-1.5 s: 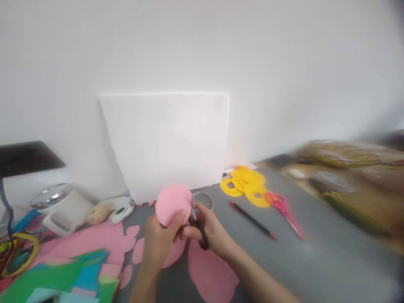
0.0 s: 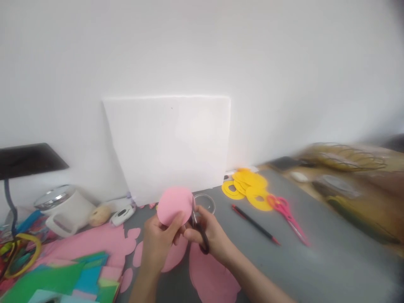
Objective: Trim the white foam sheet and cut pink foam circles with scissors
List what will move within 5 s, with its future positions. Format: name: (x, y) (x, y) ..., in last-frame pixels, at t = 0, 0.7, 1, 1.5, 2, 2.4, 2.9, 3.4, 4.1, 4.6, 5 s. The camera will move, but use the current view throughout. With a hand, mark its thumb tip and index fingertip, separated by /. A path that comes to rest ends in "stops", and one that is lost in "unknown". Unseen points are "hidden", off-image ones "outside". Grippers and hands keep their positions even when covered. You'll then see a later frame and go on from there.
left hand: (183, 213)/(180, 234) (179, 211)/(175, 224) (182, 213)/(172, 234) (182, 213)/(172, 233) (179, 212)/(171, 230) (182, 212)/(174, 229) (185, 214)/(176, 233) (183, 214)/(175, 238) (180, 211)/(181, 224) (184, 214)/(178, 232) (182, 213)/(176, 231)
right hand: (184, 235)/(187, 221) (184, 235)/(186, 225) (182, 239)/(186, 222) (183, 234)/(187, 222) (182, 234)/(185, 224) (179, 239)/(182, 228) (181, 242)/(186, 220) stops

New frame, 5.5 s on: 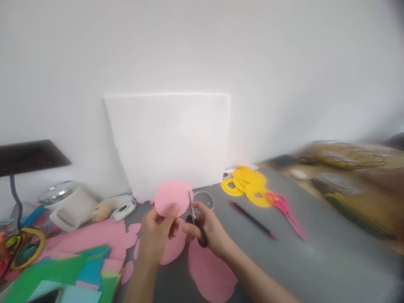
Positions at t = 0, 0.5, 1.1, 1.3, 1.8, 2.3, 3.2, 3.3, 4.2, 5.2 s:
left hand: (178, 205)/(173, 222) (182, 211)/(170, 230) (180, 209)/(169, 225) (180, 209)/(168, 226) (180, 207)/(174, 225) (182, 210)/(171, 230) (178, 208)/(169, 224) (176, 205)/(170, 221) (183, 212)/(177, 233) (180, 207)/(174, 227)
right hand: (179, 225)/(186, 212) (180, 232)/(186, 209) (179, 226)/(185, 210) (178, 228)/(185, 210) (178, 230)/(184, 213) (179, 236)/(184, 211) (179, 232)/(183, 213) (179, 233)/(182, 215) (178, 240)/(180, 219) (176, 239)/(181, 217)

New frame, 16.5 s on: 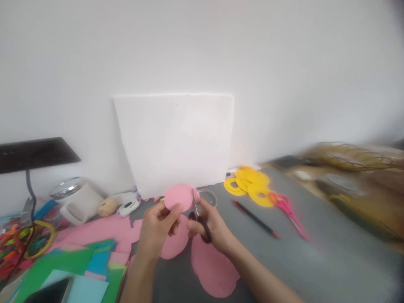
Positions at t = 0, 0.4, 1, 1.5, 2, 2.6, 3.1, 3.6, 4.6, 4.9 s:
left hand: (182, 204)/(177, 218) (188, 204)/(186, 222) (187, 211)/(179, 224) (185, 206)/(179, 219) (184, 205)/(179, 218) (181, 204)/(177, 218) (184, 207)/(180, 219) (185, 209)/(179, 219) (184, 203)/(181, 218) (188, 209)/(181, 223)

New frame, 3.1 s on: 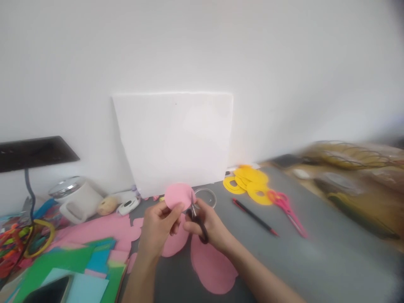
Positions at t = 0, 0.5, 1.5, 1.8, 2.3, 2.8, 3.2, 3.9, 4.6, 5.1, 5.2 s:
left hand: (183, 206)/(179, 217) (184, 207)/(178, 218) (183, 202)/(180, 217) (187, 207)/(180, 222) (185, 206)/(180, 217) (183, 206)/(178, 217) (182, 206)/(175, 218) (185, 209)/(176, 220) (181, 206)/(176, 216) (179, 200)/(178, 209) (183, 201)/(180, 211)

